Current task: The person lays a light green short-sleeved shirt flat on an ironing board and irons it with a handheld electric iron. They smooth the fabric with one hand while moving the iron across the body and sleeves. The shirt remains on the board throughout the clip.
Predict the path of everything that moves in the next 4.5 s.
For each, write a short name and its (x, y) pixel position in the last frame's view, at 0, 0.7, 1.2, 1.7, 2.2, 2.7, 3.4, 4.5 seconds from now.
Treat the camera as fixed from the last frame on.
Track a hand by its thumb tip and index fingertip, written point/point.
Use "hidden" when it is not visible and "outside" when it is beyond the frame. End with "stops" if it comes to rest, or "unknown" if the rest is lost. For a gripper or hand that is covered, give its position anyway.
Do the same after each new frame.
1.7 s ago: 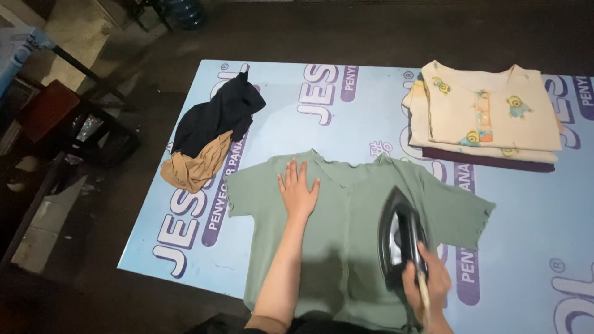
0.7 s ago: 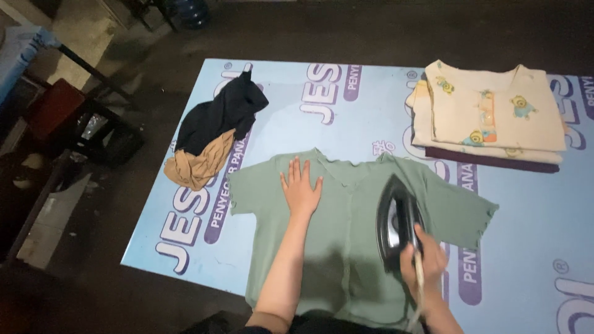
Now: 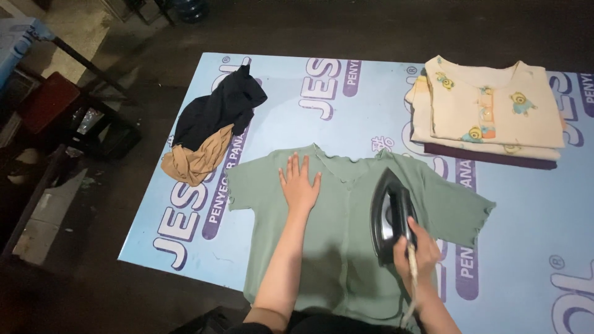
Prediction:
black electric iron: (393, 215) (389, 214) (386, 223) (390, 243) (387, 234) (378, 214) (382, 227) (381, 221)
right hand: (406, 238)/(412, 223) (400, 236)/(406, 221) (396, 249)/(402, 233) (400, 272)/(407, 255) (395, 262)/(403, 245) (389, 239)/(394, 222) (390, 252)/(396, 235) (393, 247)/(397, 229)

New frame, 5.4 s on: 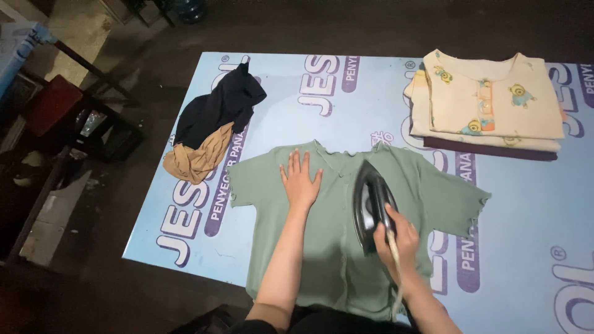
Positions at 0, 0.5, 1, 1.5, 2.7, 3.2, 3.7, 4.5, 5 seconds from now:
black electric iron: (374, 205) (389, 196) (394, 207) (392, 225) (381, 220) (377, 214) (381, 226) (383, 214) (392, 236)
right hand: (382, 225)/(387, 211) (403, 215)/(408, 202) (405, 229)/(411, 214) (403, 250)/(411, 234) (387, 243)/(397, 227) (387, 237)/(393, 220) (392, 249)/(398, 233) (393, 236)/(399, 220) (406, 259)/(412, 242)

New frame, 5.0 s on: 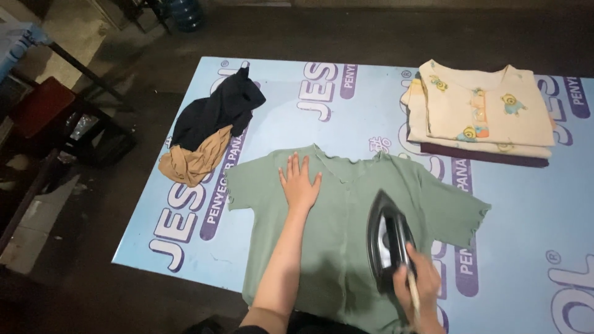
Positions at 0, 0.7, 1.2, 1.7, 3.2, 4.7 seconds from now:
black electric iron: (390, 240) (398, 225) (402, 241) (400, 227) (393, 240) (383, 222)
right hand: (404, 263)/(409, 247) (409, 249)/(419, 233) (412, 266)/(423, 250) (407, 250)/(420, 235) (402, 265)/(411, 248) (392, 245)/(400, 229)

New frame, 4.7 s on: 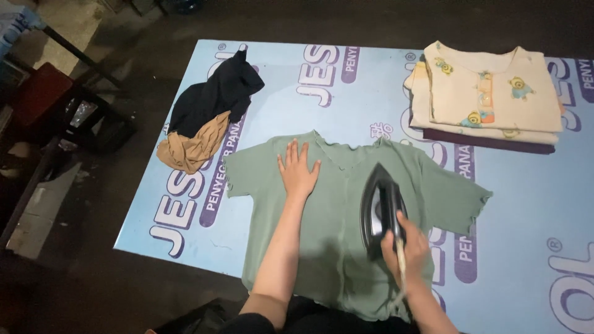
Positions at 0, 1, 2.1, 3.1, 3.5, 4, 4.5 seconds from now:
black electric iron: (382, 210) (391, 207) (398, 192) (325, 186) (313, 193) (311, 190) (303, 162)
left hand: (318, 160)/(306, 143) (319, 159)/(306, 143) (322, 150)/(309, 137) (279, 155)/(272, 142) (320, 236)/(306, 193) (315, 205)/(312, 189) (303, 166)/(307, 155)
right hand: (390, 233)/(399, 217) (399, 229)/(410, 213) (414, 207)/(417, 192) (335, 198)/(337, 185) (342, 217)/(346, 178) (382, 181)/(391, 162) (386, 180)/(395, 163)

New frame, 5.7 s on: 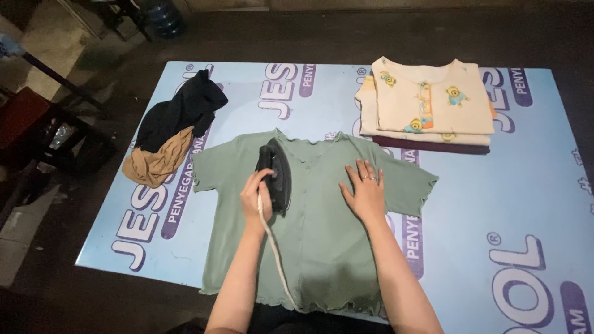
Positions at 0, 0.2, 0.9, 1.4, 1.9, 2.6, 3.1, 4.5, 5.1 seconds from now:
black electric iron: (274, 176) (273, 184) (274, 188) (274, 171) (271, 183) (267, 187) (263, 204) (262, 208) (259, 213)
left hand: (259, 182)/(273, 174) (259, 191)/(273, 183) (262, 197)/(275, 188) (263, 179)/(274, 169) (258, 193)/(270, 182) (254, 197)/(265, 186) (247, 215)/(260, 206) (242, 220)/(257, 210) (240, 228)/(254, 216)

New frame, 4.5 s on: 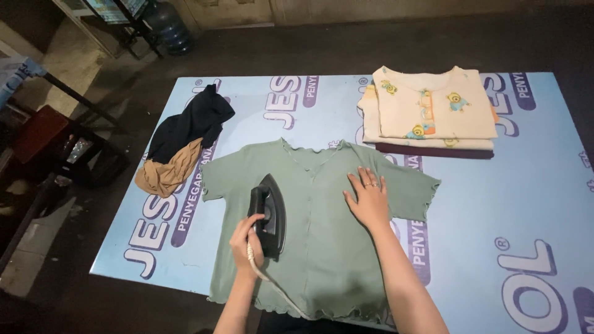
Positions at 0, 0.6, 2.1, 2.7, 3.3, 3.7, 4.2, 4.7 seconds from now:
black electric iron: (268, 215) (265, 221) (275, 215) (273, 206) (269, 198) (268, 175) (266, 187) (266, 202)
left hand: (249, 227)/(263, 218) (247, 236)/(261, 224) (255, 226)/(271, 218) (255, 218)/(268, 207) (255, 207)/(265, 195) (253, 182)/(264, 171) (251, 196)/(261, 186) (248, 213)/(260, 202)

